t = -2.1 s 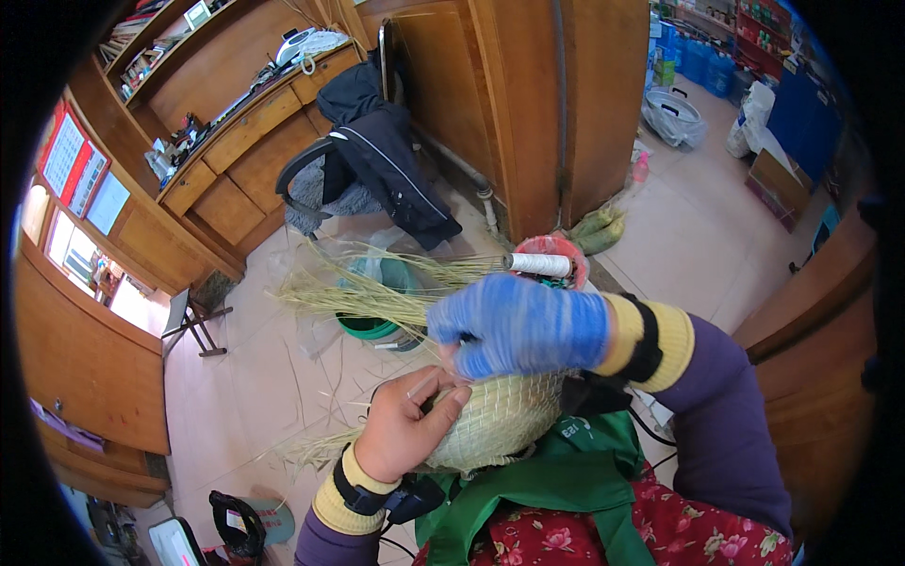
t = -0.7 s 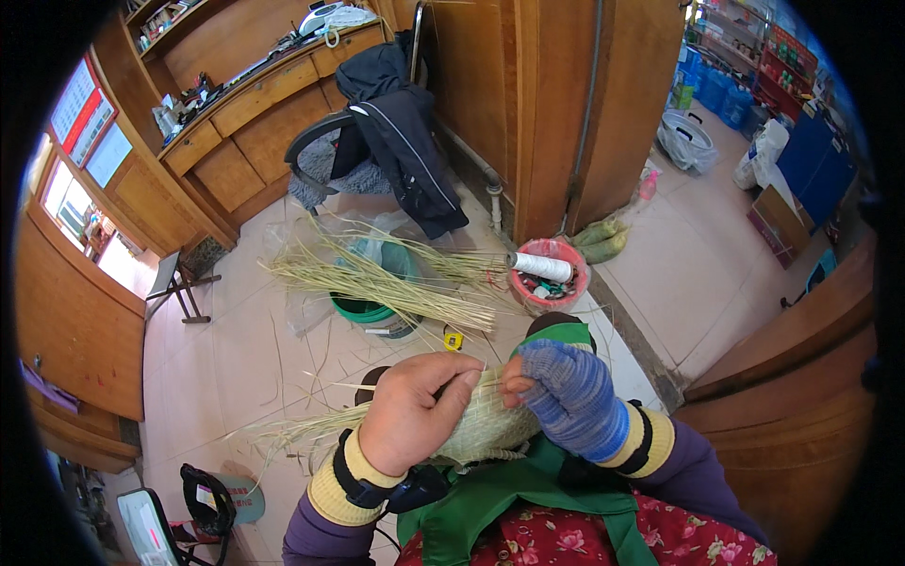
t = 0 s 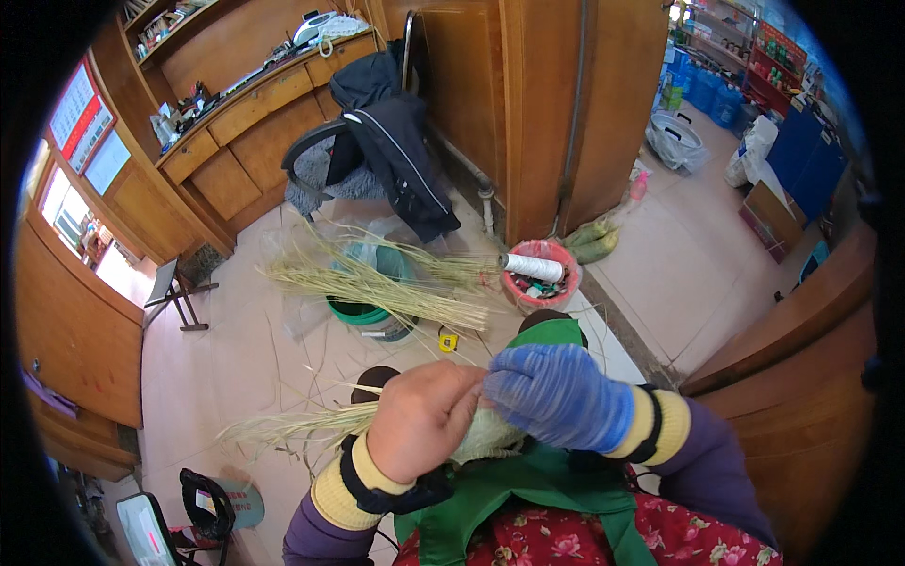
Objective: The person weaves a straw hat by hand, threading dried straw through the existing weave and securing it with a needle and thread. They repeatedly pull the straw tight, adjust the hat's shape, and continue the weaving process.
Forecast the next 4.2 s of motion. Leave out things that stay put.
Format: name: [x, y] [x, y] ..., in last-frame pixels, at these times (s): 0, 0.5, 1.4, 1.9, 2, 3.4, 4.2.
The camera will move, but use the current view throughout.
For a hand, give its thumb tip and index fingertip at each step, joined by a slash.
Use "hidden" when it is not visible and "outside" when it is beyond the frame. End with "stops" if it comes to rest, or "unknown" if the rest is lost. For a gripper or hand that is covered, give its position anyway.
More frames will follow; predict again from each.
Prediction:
woven straw hat: [488, 432] [477, 419] [520, 429] [504, 406] [508, 400] [484, 403] [496, 396]
needle with white thread: hidden hidden [545, 355] [476, 388] [496, 367] hidden [437, 332]
left hand: [475, 398]/[486, 380] [526, 503]/[557, 477] [479, 439]/[486, 428] [472, 391]/[479, 380] [467, 388]/[471, 375] [454, 362]/[454, 347] [466, 368]/[466, 357]
right hand: [494, 408]/[485, 387] [529, 449]/[518, 452] [622, 198]/[616, 200] [506, 377]/[492, 387] [501, 361]/[488, 357] [463, 340]/[464, 323] [383, 301]/[389, 313]

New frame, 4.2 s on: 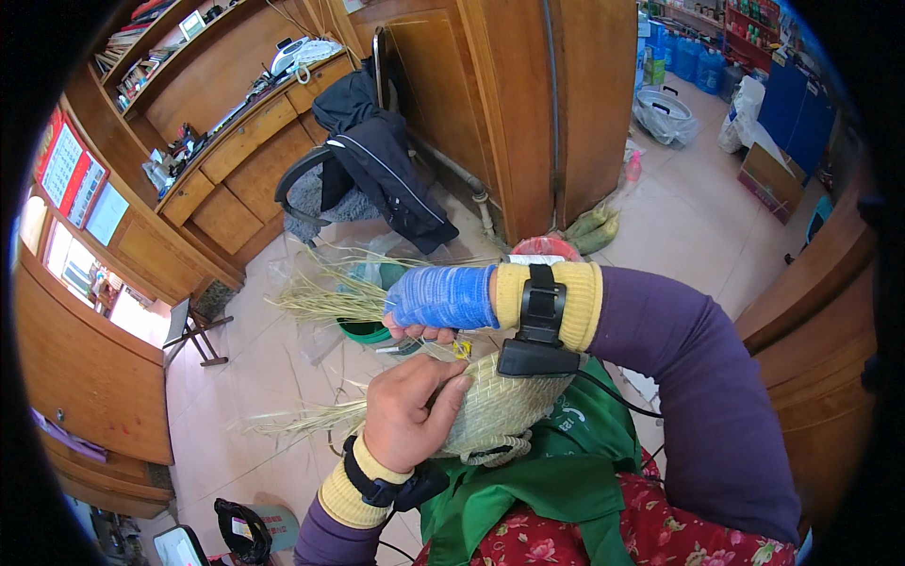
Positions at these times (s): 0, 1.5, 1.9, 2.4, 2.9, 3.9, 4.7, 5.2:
woven straw hat: [495, 406] [475, 412] [474, 417] [493, 421] [530, 441] [501, 408] [487, 423] [475, 394]
needle with white thread: [436, 348] [474, 355] [473, 354] [482, 366] [491, 378] [497, 348] hidden hidden
left hand: [462, 382]/[462, 371] [456, 382]/[457, 371] [457, 382]/[458, 374] [503, 487]/[531, 458] [497, 457]/[500, 441] [458, 395]/[466, 380] [463, 397]/[456, 390] [428, 393]/[382, 382]
right hand: [379, 324]/[387, 335] [503, 391]/[486, 374] [487, 395]/[475, 375] [541, 420]/[517, 414] [504, 282]/[490, 291] [491, 330]/[486, 325] [439, 362]/[436, 341] [505, 337]/[494, 320]

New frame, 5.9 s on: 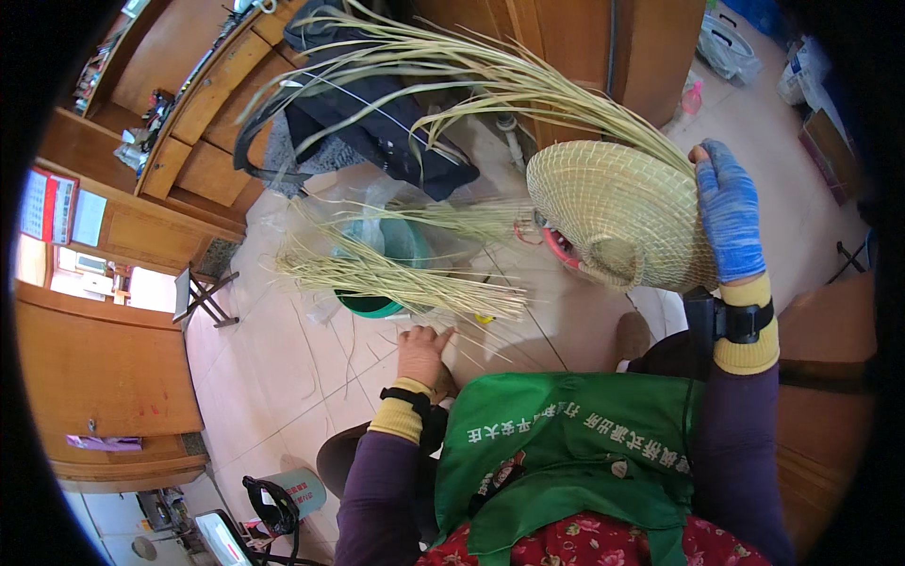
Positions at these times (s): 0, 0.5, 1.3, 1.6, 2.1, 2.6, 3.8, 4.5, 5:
few dried straw strands: hidden [437, 330] [454, 263] hidden hidden hidden [281, 254] [436, 251] [462, 250]
left hand: [438, 347]/[447, 330] [431, 327]/[434, 325] [445, 284]/[452, 276] [403, 341]/[404, 335] [420, 308]/[422, 295] [423, 304]/[431, 283] [227, 269]/[242, 240] [428, 265]/[426, 256] [452, 259]/[452, 250]
right hand: [700, 154]/[696, 150] [706, 171]/[703, 161] [701, 167]/[698, 161] [694, 164]/[691, 158] [689, 168]/[688, 154] [688, 171]/[687, 151] [676, 164]/[678, 155] [677, 170]/[676, 157] [668, 173]/[666, 159]

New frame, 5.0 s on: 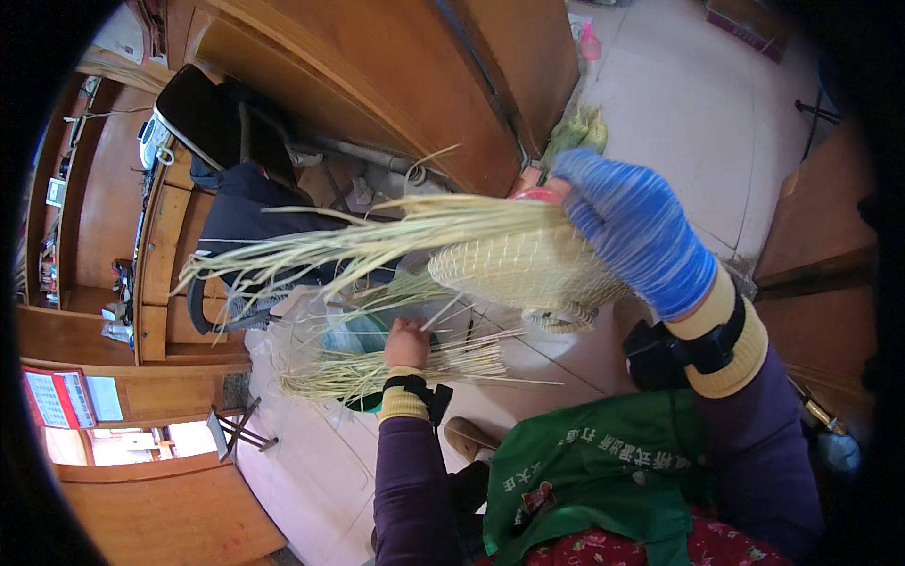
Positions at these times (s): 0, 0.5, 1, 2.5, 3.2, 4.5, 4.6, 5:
woven straw hat: [532, 269] [535, 271] [532, 274] [442, 545] outside [502, 555] [505, 540] [505, 529]
few dried straw strands: [431, 318] [426, 325] [188, 550] [465, 565] outside hidden [159, 516] [243, 541]
left hand: [426, 331]/[423, 322] [413, 336]/[419, 321] [182, 557]/[169, 530] outside/[476, 562] outside outside [223, 515]/[212, 511] outside/[379, 558]
right hand: [561, 198]/[553, 180] [555, 193]/[556, 185] [539, 181]/[544, 174] [516, 553]/[506, 533] outside [433, 551]/[430, 525] [429, 544]/[426, 514] [418, 539]/[422, 509]

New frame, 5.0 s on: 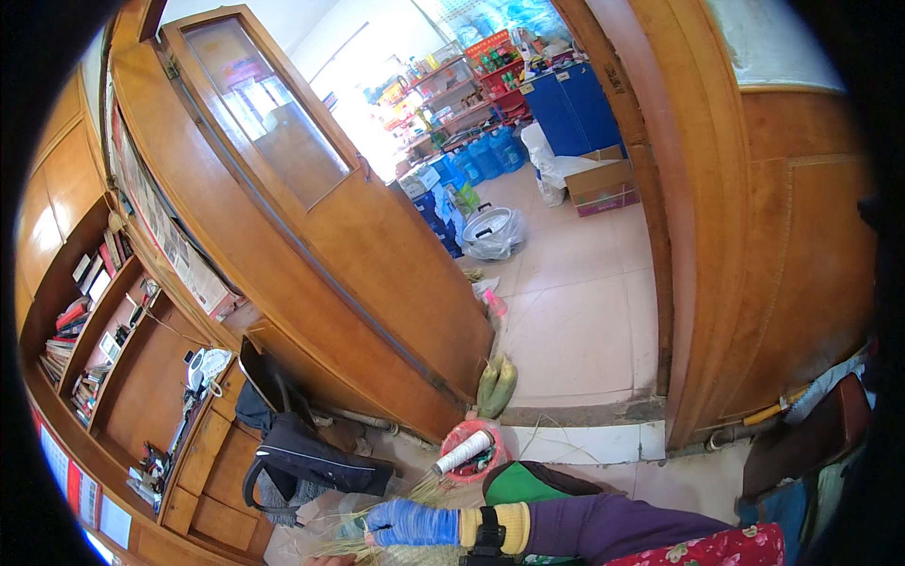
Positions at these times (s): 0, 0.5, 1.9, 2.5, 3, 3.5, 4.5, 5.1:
woven straw hat: [421, 556] [422, 559] outside outside [423, 564] outside outside outside
few dried straw strands: [277, 534] [354, 542] [374, 537] [374, 546] outside outside outside outside
left hand: outside/[347, 555] [360, 556]/[354, 546] [373, 547]/[386, 548] [375, 555]/[376, 551] [370, 560]/[371, 556] outside outside outside
right hand: [367, 541]/[373, 535] [367, 534]/[366, 530] [385, 532]/[366, 523] [378, 537]/[369, 528] [372, 525]/[370, 521] [408, 533]/[404, 529] [399, 542]/[398, 534] [400, 544]/[405, 540]

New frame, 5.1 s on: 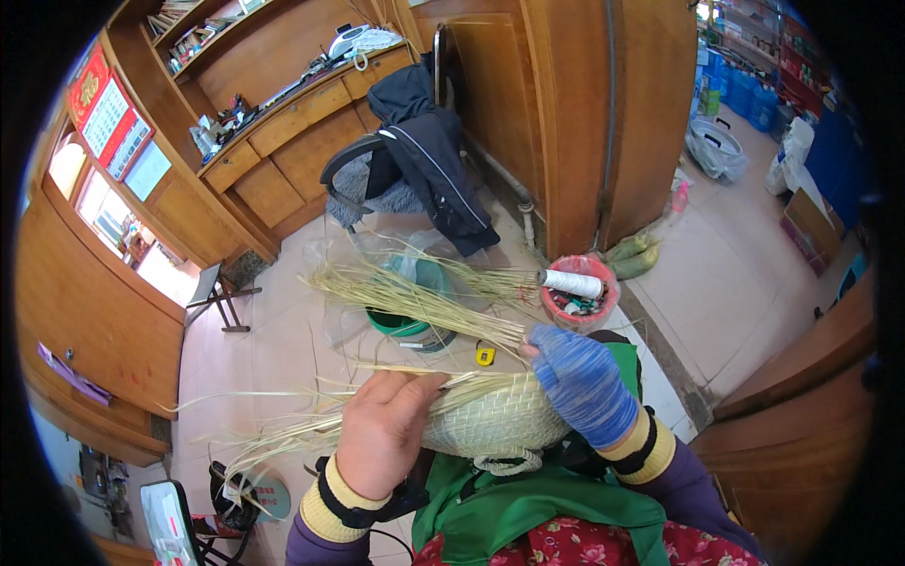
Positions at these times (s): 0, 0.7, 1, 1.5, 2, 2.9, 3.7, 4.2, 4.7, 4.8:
woven straw hat: [488, 417] [486, 419] [492, 420] [514, 423] [513, 418] [508, 419] [528, 417] [518, 417] [507, 427] [507, 427]
needle with white thread: hidden hidden hidden hidden hidden hidden [471, 365] [529, 372] [515, 392] [515, 392]
few dried straw strands: [389, 369] [339, 380] [335, 375] hidden hidden hidden hidden hidden hidden hidden
left hand: [424, 407]/[436, 382] [423, 403]/[434, 392] [452, 391]/[460, 381] [508, 393]/[495, 376] [491, 390]/[481, 380] [497, 383]/[493, 374] [502, 380]/[503, 370] [503, 382]/[507, 370] [497, 390]/[502, 377] [497, 389]/[502, 375]
right hand: [527, 352]/[533, 350] [527, 355]/[531, 348] [528, 359]/[527, 345] [526, 362]/[518, 340] [526, 357]/[521, 339] [527, 351]/[526, 341] [485, 351]/[474, 336] [561, 402]/[553, 381] [541, 412]/[530, 392] [539, 412]/[530, 392]

